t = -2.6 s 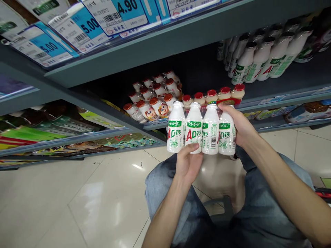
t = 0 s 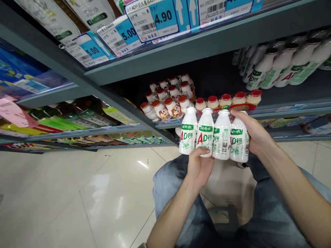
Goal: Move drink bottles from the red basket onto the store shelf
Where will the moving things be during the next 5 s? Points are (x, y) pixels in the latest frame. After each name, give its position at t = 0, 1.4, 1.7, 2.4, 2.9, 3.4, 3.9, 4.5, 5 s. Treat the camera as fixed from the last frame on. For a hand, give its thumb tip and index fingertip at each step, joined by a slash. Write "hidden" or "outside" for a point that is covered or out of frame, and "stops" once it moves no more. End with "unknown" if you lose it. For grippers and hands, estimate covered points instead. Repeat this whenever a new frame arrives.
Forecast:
four-pack of white AD calcium milk bottles: (214, 136) (249, 160) (241, 158) (235, 156) (207, 137) (219, 147) (228, 161) (228, 167) (232, 163)
left hand: (212, 150)/(208, 128) (249, 171)/(239, 148) (242, 165)/(237, 141) (241, 167)/(230, 137) (193, 136)/(192, 127) (198, 142)/(205, 135) (212, 151)/(222, 146) (218, 161)/(226, 159) (218, 157)/(227, 153)
right hand: (230, 111)/(227, 118) (233, 109)/(239, 116) (232, 114)/(237, 116) (233, 114)/(238, 120) (231, 114)/(230, 118) (249, 106)/(244, 122) (239, 113)/(245, 138) (220, 122)/(226, 140) (230, 116)/(236, 133)

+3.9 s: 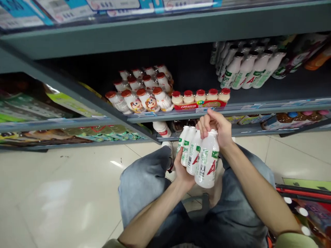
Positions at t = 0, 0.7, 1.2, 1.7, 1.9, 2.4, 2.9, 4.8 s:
four-pack of white AD calcium milk bottles: (198, 154) (199, 160) (202, 156) (195, 144) (184, 132) (190, 130) (188, 133) (221, 171)
left hand: (186, 146)/(196, 141) (192, 156)/(199, 154) (192, 152)/(200, 148) (181, 148)/(182, 133) (175, 138)/(169, 118) (186, 136)/(184, 122) (187, 140)/(184, 125) (201, 182)/(201, 170)
right hand: (207, 108)/(212, 132) (193, 118)/(197, 135) (201, 111)/(205, 128) (221, 99)/(216, 109) (220, 98)/(210, 110) (205, 114)/(208, 108) (206, 119)/(211, 112) (231, 100)/(229, 116)

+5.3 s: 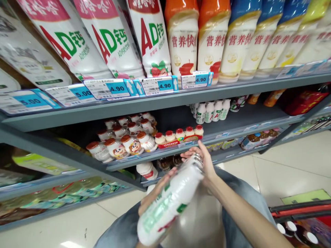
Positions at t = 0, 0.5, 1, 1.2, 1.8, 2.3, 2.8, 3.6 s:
four-pack of white AD calcium milk bottles: (172, 200) (179, 177) (243, 118) (231, 115) (216, 115) stops
right hand: (197, 140)/(192, 150) (211, 145)/(210, 147) (278, 114)/(277, 123) (254, 104)/(257, 112) (232, 100)/(232, 107) (219, 122)/(234, 106) stops

